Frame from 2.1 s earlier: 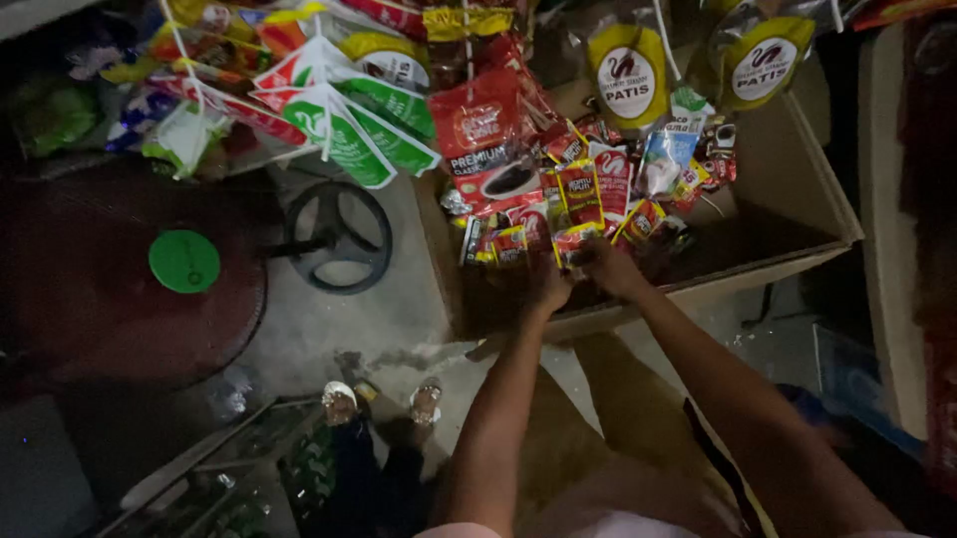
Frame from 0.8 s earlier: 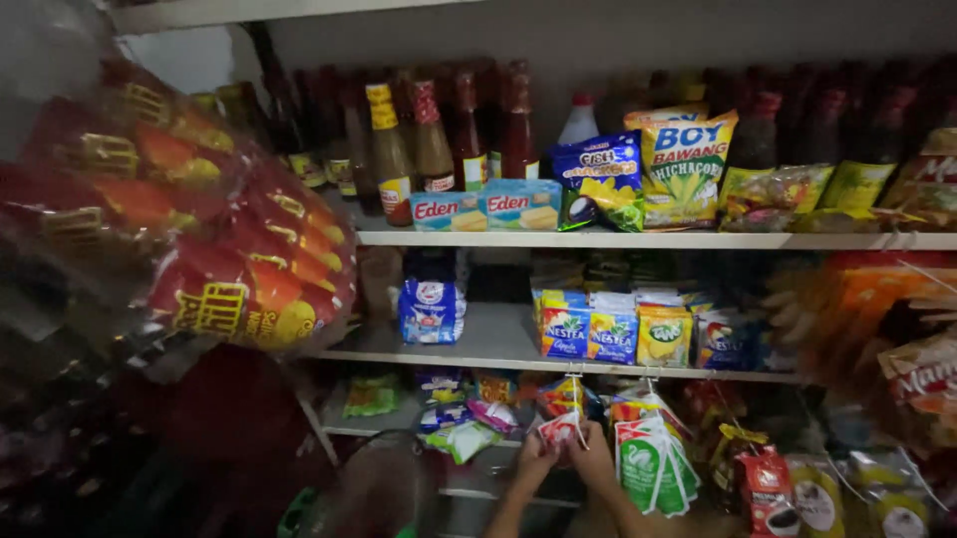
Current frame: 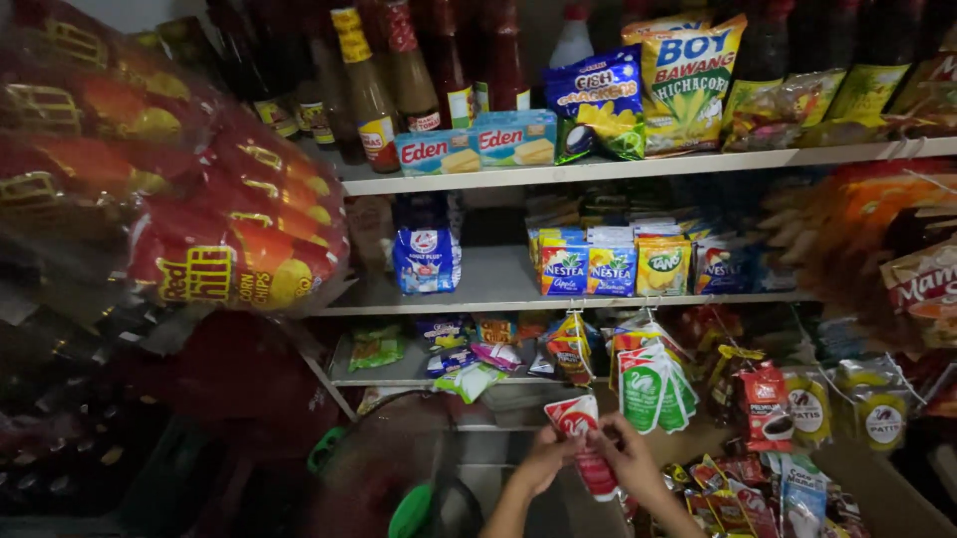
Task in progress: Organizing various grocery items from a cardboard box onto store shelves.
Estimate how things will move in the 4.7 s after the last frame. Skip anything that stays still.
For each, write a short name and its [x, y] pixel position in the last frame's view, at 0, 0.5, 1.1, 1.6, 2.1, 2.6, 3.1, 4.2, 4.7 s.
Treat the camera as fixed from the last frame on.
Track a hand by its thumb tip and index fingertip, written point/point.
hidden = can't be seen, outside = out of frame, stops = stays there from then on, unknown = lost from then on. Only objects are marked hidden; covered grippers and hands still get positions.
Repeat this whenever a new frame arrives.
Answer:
red Silver Swan sachet: [583, 444] [632, 518] [657, 534] hidden hidden hidden hidden hidden hidden
yellow-edged Datu Puti sachet: [570, 350] [570, 350] [570, 350] [570, 350] [565, 356] [561, 382] [594, 421] [634, 486] hidden
left hand: [582, 436]/[584, 423] [649, 500]/[646, 489] outside/[675, 516] [668, 511]/[661, 499] [557, 362]/[541, 348] [559, 377]/[557, 364] [585, 415]/[593, 395] [640, 516]/[625, 499] [619, 471]/[612, 451]
right hand: [594, 432]/[596, 430] [649, 523]/[653, 493] outside [669, 537]/[660, 517] [565, 385]/[576, 349] [568, 374]/[564, 372] [597, 408]/[588, 405] outside/[643, 511] [617, 484]/[606, 461]

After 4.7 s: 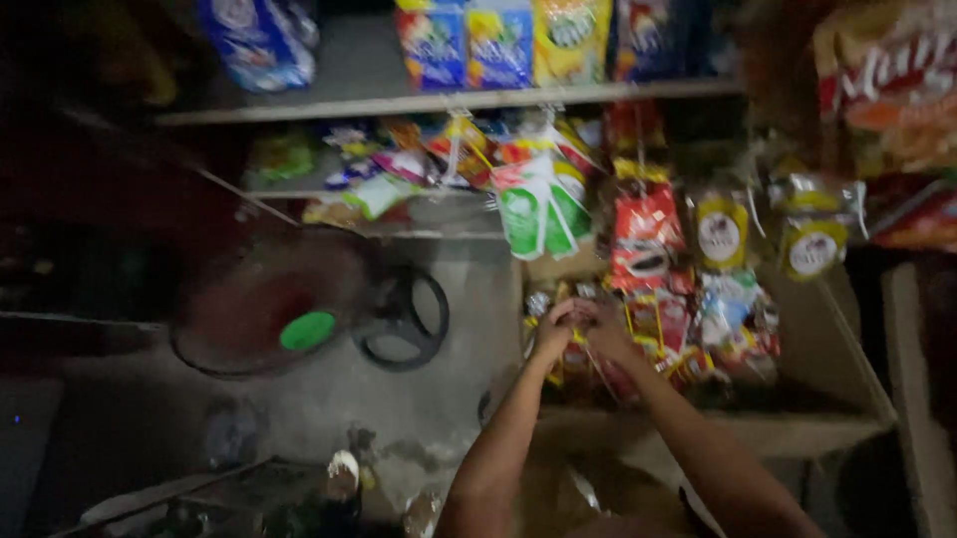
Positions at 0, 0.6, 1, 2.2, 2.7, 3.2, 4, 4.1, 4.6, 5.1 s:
yellow-edged Datu Puti sachet: [461, 149] [462, 143] [464, 132] [580, 321] [625, 342] hidden hidden hidden hidden hidden
yellow, blue and red sachet: hidden hidden hidden [457, 121] [457, 121] [457, 121] [475, 112] [475, 107] [473, 188] [444, 229]
left hand: [579, 316]/[577, 295] [497, 175]/[480, 152] [516, 167]/[514, 154] [582, 327]/[575, 309] [613, 379]/[601, 351] [605, 358]/[604, 329] [488, 142]/[467, 112] [492, 127]/[479, 102] [490, 193]/[490, 188] [459, 226]/[462, 212]
right hand: [577, 325]/[570, 304] [516, 192]/[533, 151] [519, 166]/[522, 160] [591, 349]/[598, 327] [631, 372]/[634, 359] [598, 358]/[588, 340] [507, 151]/[535, 115] [511, 130]/[523, 103] [515, 192]/[518, 198] [486, 224]/[494, 232]

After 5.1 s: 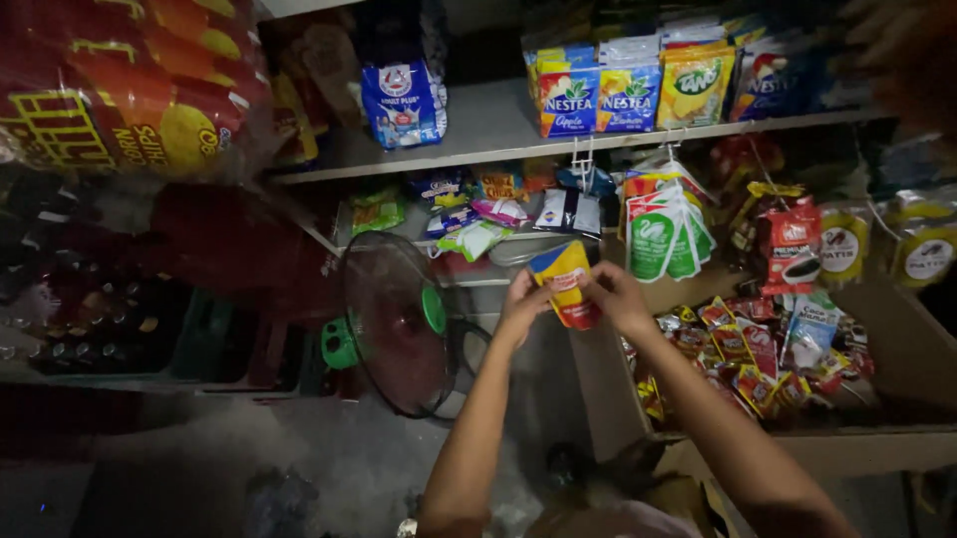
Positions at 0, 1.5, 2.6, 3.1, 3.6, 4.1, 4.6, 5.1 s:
yellow, blue and red sachet: [568, 284] [774, 382] stops
green Silver Swan vinegar sachet: [649, 241] [649, 241] [665, 284] [690, 333] [636, 371] [654, 410] stops
green Silver Swan vinegar sachet: [660, 244] [660, 244] [660, 244] [660, 244] [660, 244] [660, 244] [630, 245] [635, 284]
left hand: [554, 281]/[552, 268] [716, 393]/[718, 373] [655, 286]/[651, 259] [668, 350]/[665, 331] [626, 406]/[613, 387] [629, 374]/[626, 356] [610, 241]/[597, 219] [617, 251]/[609, 245]
right hand: [580, 280]/[587, 286] [722, 395]/[715, 374] [662, 265]/[667, 263] [681, 343]/[687, 334] [635, 414]/[628, 395] [628, 385]/[619, 369] [638, 250]/[655, 220] [648, 258]/[653, 257]

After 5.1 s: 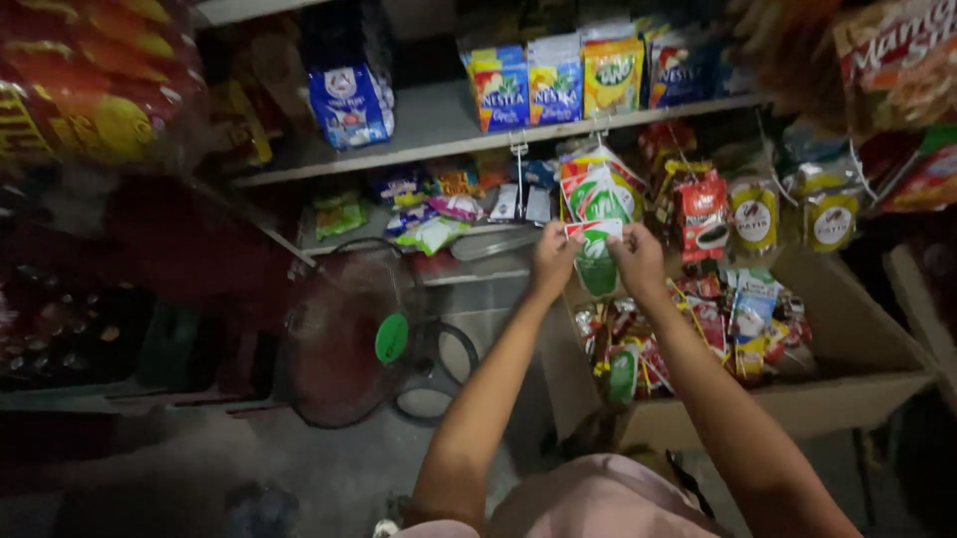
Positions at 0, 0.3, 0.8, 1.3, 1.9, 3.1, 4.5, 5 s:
green Silver Swan vinegar sachet: [595, 257] [612, 275] [615, 330] [591, 340] [641, 348] [641, 348] hidden hidden
green Silver Swan vinegar sachet: [604, 200] [604, 200] [604, 200] [604, 200] [593, 213] [606, 272] [633, 369] [633, 369]
green Silver Swan vinegar sachet: hidden hidden hidden hidden hidden [592, 187] [592, 187] [589, 212]
left hand: [581, 233]/[575, 230] [591, 253]/[586, 253] [599, 335]/[587, 330] [588, 356]/[578, 348] [584, 239]/[563, 229] [582, 263]/[585, 262] [603, 298]/[594, 283] [579, 214]/[556, 190]
right hand: [609, 237]/[614, 236] [624, 259]/[624, 255] [627, 346]/[624, 336] [609, 359]/[603, 349] [595, 253]/[616, 220] [608, 286]/[616, 266] [601, 305]/[595, 281] [591, 219]/[597, 190]

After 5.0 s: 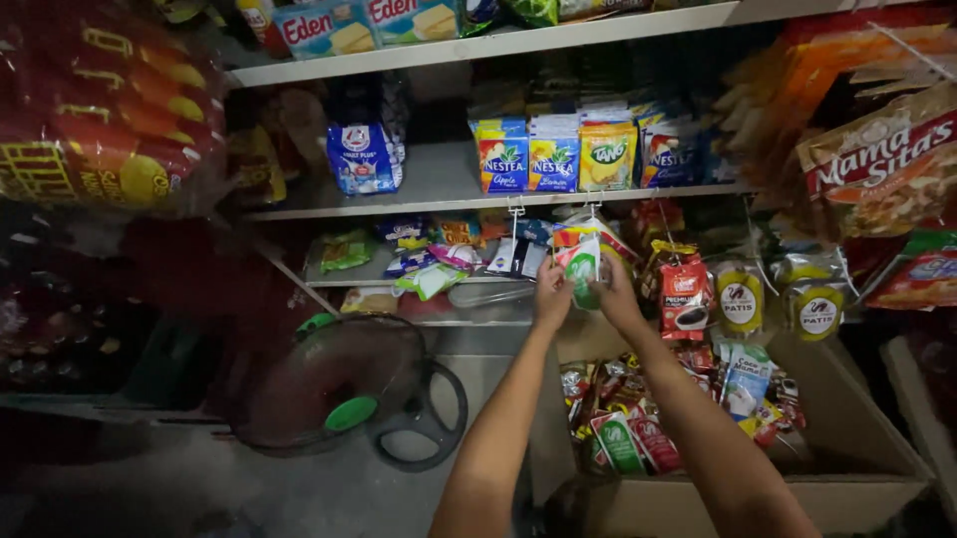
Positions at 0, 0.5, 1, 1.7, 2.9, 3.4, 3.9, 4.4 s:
green Silver Swan vinegar sachet: [582, 273] [601, 326] [614, 367] [599, 403] [614, 425] stops
yellow Patis pouch: [613, 249] [613, 249] [613, 249] [613, 249] [573, 261] [583, 325] [610, 386] [658, 408]
left hand: [576, 272]/[555, 247] [596, 309]/[599, 304] [606, 356]/[608, 352] [589, 420]/[584, 407] [583, 271]/[583, 268] [588, 319]/[594, 308] [610, 380]/[599, 371] [656, 439]/[644, 419]
right hand: [588, 278]/[596, 251] [609, 309]/[620, 308] [626, 363]/[635, 364] [603, 435]/[595, 417] [585, 282]/[601, 263] [598, 317]/[606, 310] [611, 401]/[626, 382] [655, 436]/[660, 410]

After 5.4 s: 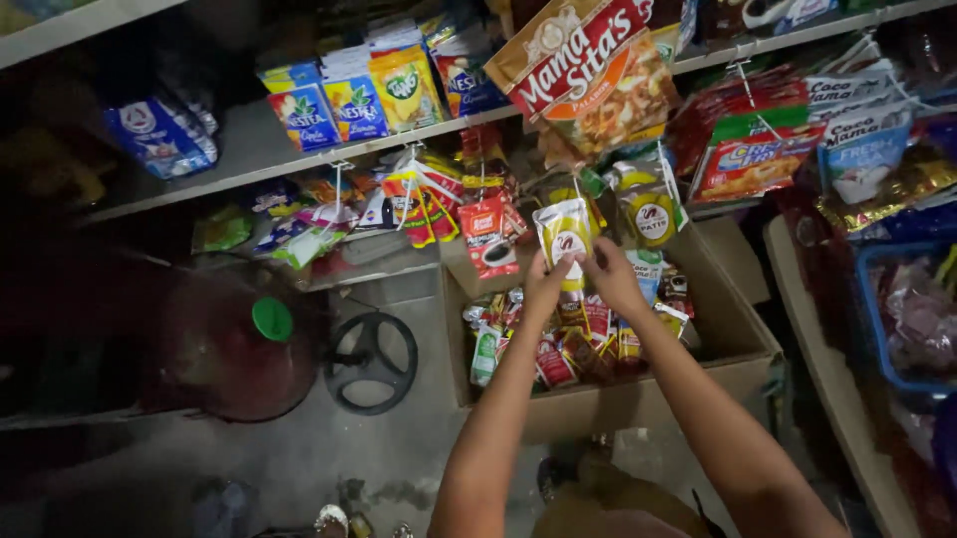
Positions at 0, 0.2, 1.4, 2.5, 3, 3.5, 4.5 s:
yellow Patis pouch: [567, 244] [579, 251] [680, 318] stops
yellow Patis pouch: [652, 218] [652, 218] [629, 227] [610, 308] [651, 335] [662, 333] [690, 327]
yellow Patis pouch: hidden hidden hidden [645, 190] [645, 190] [639, 188] [609, 351]
left hand: [570, 251]/[567, 243] [583, 262]/[580, 252] [609, 246]/[603, 239] [608, 313]/[588, 291] [653, 348]/[633, 319] [605, 252]/[590, 244] [600, 341]/[593, 331]
right hand: [580, 253]/[584, 247] [592, 266]/[599, 262] [663, 251]/[663, 239] [624, 311]/[632, 295] [655, 334]/[672, 325] [634, 238]/[644, 215] [604, 324]/[608, 322]

